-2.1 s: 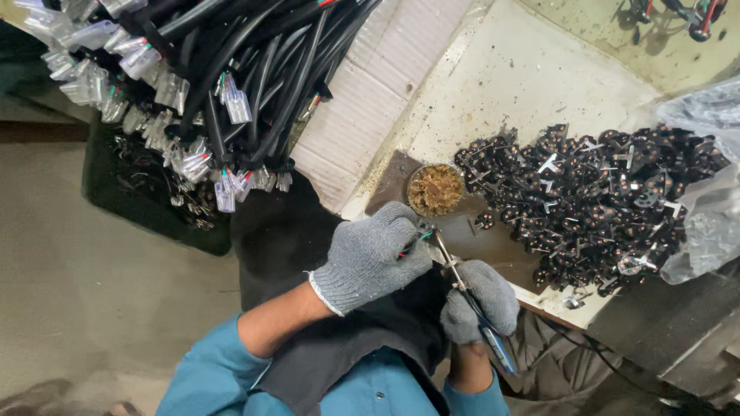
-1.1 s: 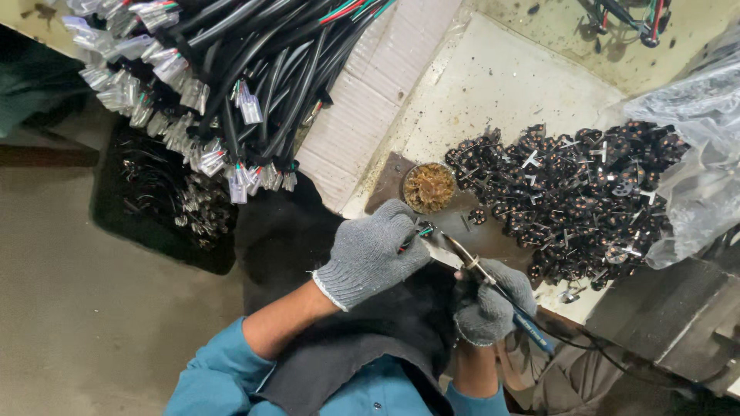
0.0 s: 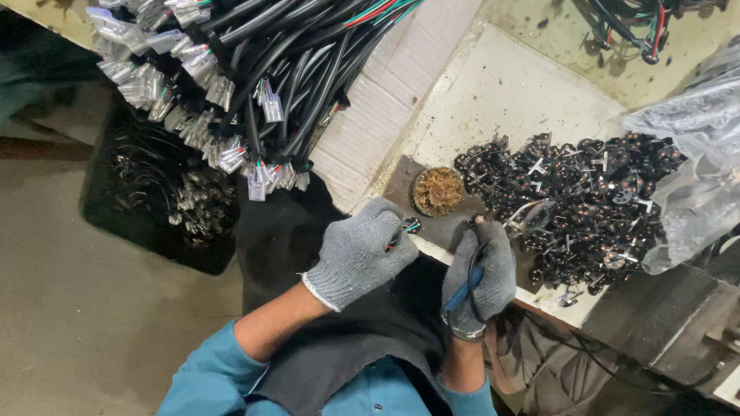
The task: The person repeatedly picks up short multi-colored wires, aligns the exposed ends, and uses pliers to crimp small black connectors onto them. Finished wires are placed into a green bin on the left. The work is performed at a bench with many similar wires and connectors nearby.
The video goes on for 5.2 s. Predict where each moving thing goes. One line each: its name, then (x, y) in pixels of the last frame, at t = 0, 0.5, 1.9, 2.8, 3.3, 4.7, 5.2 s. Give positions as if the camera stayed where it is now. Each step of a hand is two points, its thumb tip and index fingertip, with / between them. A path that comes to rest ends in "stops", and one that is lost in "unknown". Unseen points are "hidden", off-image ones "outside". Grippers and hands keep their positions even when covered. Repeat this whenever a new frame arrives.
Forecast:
blue-handled soldering iron: (486, 260) (538, 329) (460, 289) (458, 279) (430, 263) (482, 300) (517, 281)
short black cable with colored wires: (399, 236) (404, 236) (425, 260) (411, 251) (399, 252) (422, 274) (414, 271)
small round black connector: (474, 222) (471, 237) stops
left hand: (412, 240)/(396, 234) (415, 243)/(400, 237) (419, 280)/(421, 262) (406, 258)/(407, 243) (386, 262)/(391, 247) (416, 293)/(417, 271) (417, 283)/(417, 266)
right hand: (470, 235)/(482, 228) (516, 301)/(503, 284) (417, 283)/(464, 259) (417, 262)/(442, 241) (396, 255)/(414, 236) (430, 282)/(480, 258) (467, 267)/(516, 251)

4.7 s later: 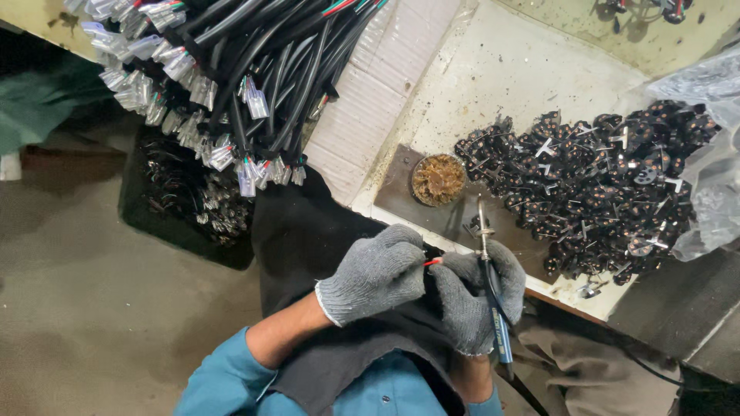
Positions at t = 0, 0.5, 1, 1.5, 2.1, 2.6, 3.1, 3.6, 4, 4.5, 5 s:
blue-handled soldering iron: (494, 289) (528, 268) (506, 262) (489, 263) (444, 252) (453, 255) (467, 258) (465, 287) (466, 290) (465, 286) (471, 288)
short black cable with colored wires: (428, 262) (417, 259) (404, 239) (421, 230) (409, 218) (415, 221) (415, 221) (418, 221) (421, 224) (421, 222) hidden
left hand: (421, 282)/(420, 259) (420, 272)/(419, 254) (411, 243)/(405, 233) (429, 233)/(413, 225) (421, 224)/(407, 217) (425, 234)/(407, 221) (422, 237)/(404, 226) (426, 236)/(408, 226) (426, 242)/(410, 228) stops
right hand: (439, 271)/(491, 245) (474, 255)/(527, 236) (482, 246)/(518, 240) (468, 243)/(482, 244) (411, 237)/(440, 227) (427, 233)/(445, 230) (447, 247)/(465, 232) (448, 270)/(451, 261) (448, 282)/(455, 265) (448, 267)/(449, 256) (450, 270)/(447, 258)

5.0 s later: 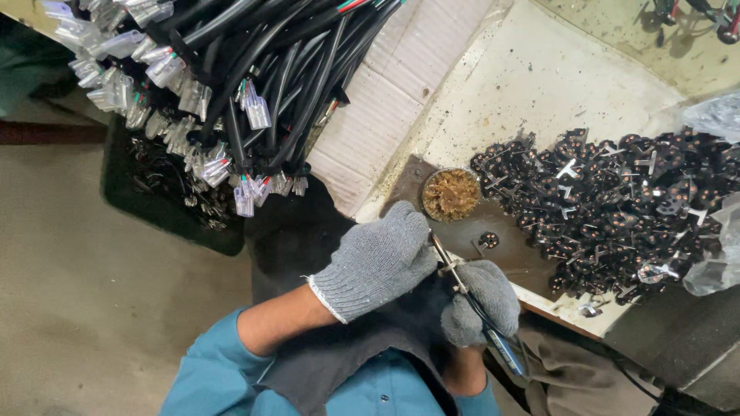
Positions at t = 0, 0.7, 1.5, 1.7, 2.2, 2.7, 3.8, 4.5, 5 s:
blue-handled soldering iron: (474, 304) (476, 305) (480, 310) (481, 310) (481, 309) (484, 305) (548, 310) (495, 260) (503, 283)
short black cable with colored wires: hidden hidden hidden hidden hidden hidden (430, 235) (408, 218) (410, 218)
left hand: (435, 257)/(418, 240) (435, 253)/(417, 238) (434, 252)/(417, 239) (433, 252)/(417, 239) (436, 256)/(420, 237) (438, 254)/(419, 235) (437, 249)/(422, 230) (411, 230)/(394, 216) (411, 233)/(394, 220)
right hand: (453, 284)/(450, 270) (460, 286)/(455, 268) (461, 291)/(463, 276) (457, 294)/(456, 277) (460, 286)/(457, 261) (455, 292)/(450, 271) (522, 295)/(564, 281) (468, 234)/(470, 232) (485, 257)/(513, 246)

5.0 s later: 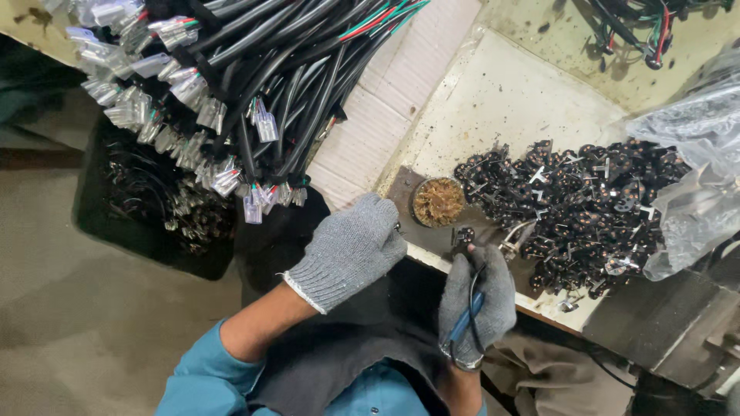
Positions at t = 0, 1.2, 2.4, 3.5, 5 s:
blue-handled soldering iron: (486, 283) (491, 276) (473, 258) (488, 275) (460, 304)
small round black connector: (465, 236) (436, 245) stops
left hand: (399, 240)/(384, 229) (410, 247)/(396, 233) (407, 245)/(392, 236) (475, 135)/(451, 102) (393, 298)/(393, 295)
right hand: (468, 260)/(492, 248) (475, 253)/(480, 249) (469, 250)/(479, 228) (475, 254)/(495, 247) (424, 293)/(453, 286)

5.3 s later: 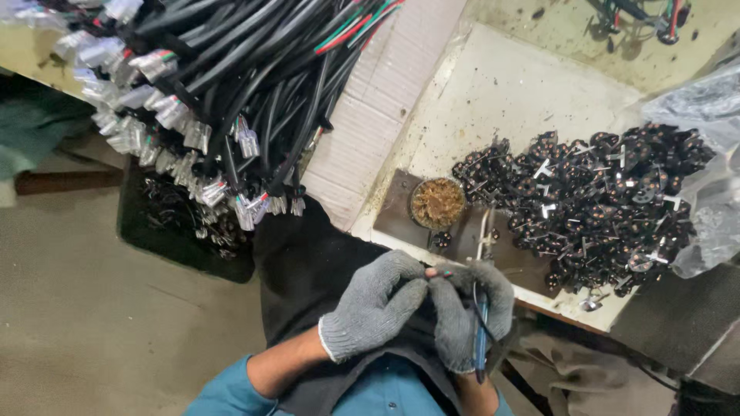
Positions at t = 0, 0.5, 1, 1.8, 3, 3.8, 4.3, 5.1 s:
blue-handled soldering iron: (481, 291) (486, 298) (484, 298) (489, 303) (495, 297) (467, 272) (497, 313) (490, 314)
short black cable with colored wires: (425, 276) (431, 282) (431, 296) (407, 300) (414, 310) (387, 255) (398, 268) (404, 268)
left hand: (421, 286)/(420, 279) (419, 289)/(421, 289) (427, 287)/(425, 299) (370, 310)/(402, 313) (427, 308)/(423, 305) (408, 247)/(402, 243) (425, 263)/(417, 253) (428, 260)/(418, 252)
right hand: (445, 285)/(487, 263) (444, 286)/(483, 265) (440, 300)/(479, 279) (435, 298)/(489, 272) (460, 284)/(497, 274) (447, 258)/(452, 250) (486, 301)/(483, 283) (478, 306)/(479, 285)

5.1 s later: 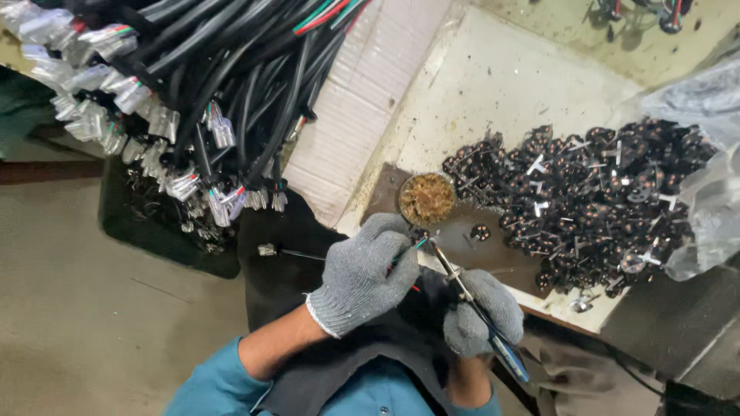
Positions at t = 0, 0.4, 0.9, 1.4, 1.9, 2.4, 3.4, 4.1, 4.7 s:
blue-handled soldering iron: (479, 310) (478, 311) (481, 309) (480, 313) (479, 314) (458, 319) (466, 318) (562, 328) (494, 265)
right hand: (466, 302)/(468, 280) (464, 295)/(466, 273) (463, 290)/(460, 274) (468, 299)/(469, 277) (462, 299)/(464, 279) (439, 310)/(449, 292) (451, 292)/(451, 281) (517, 283)/(547, 284) (471, 243)/(500, 233)

